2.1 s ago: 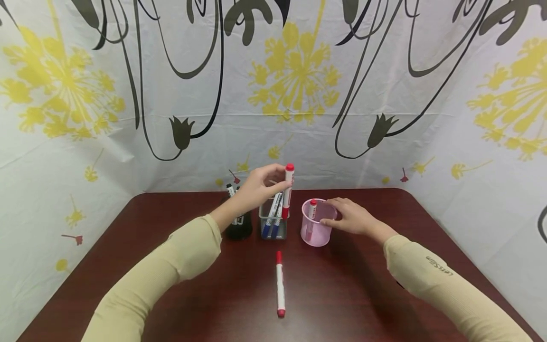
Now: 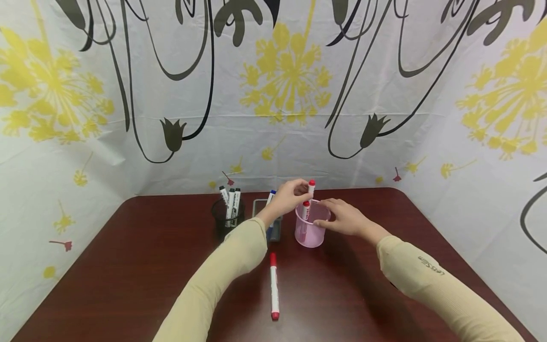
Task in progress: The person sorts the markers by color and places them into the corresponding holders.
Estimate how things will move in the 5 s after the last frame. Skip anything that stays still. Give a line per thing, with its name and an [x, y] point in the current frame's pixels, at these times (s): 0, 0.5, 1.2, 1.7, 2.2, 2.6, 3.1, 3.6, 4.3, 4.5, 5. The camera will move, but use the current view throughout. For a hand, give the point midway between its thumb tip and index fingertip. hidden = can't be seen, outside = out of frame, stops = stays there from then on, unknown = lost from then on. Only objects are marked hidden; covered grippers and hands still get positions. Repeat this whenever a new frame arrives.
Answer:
white marker with red cap: [310, 198] [308, 208] [306, 213] stops
white marker with red cap: [274, 286] [274, 286] [274, 286] [274, 286] [274, 286] [274, 286] [272, 289] [273, 298] [284, 297] [285, 288] [290, 238]
left hand: [318, 191] [315, 197] [313, 192] [300, 201] [285, 268] [278, 298] [278, 309] [281, 317] [296, 299] [297, 283] [301, 226]

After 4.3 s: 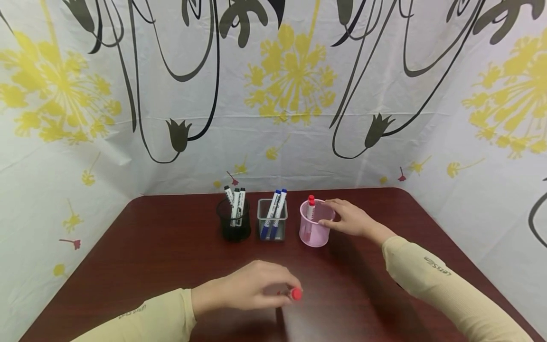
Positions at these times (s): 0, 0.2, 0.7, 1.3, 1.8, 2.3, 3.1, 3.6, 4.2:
white marker with red cap: [290, 295] [290, 287] [295, 237] [308, 193] [319, 176] [321, 180] [317, 200] [316, 210] [316, 216]
left hand: [302, 297] [302, 282] [306, 226] [318, 178] [329, 159] [331, 165] [326, 186] [326, 197] [324, 202]

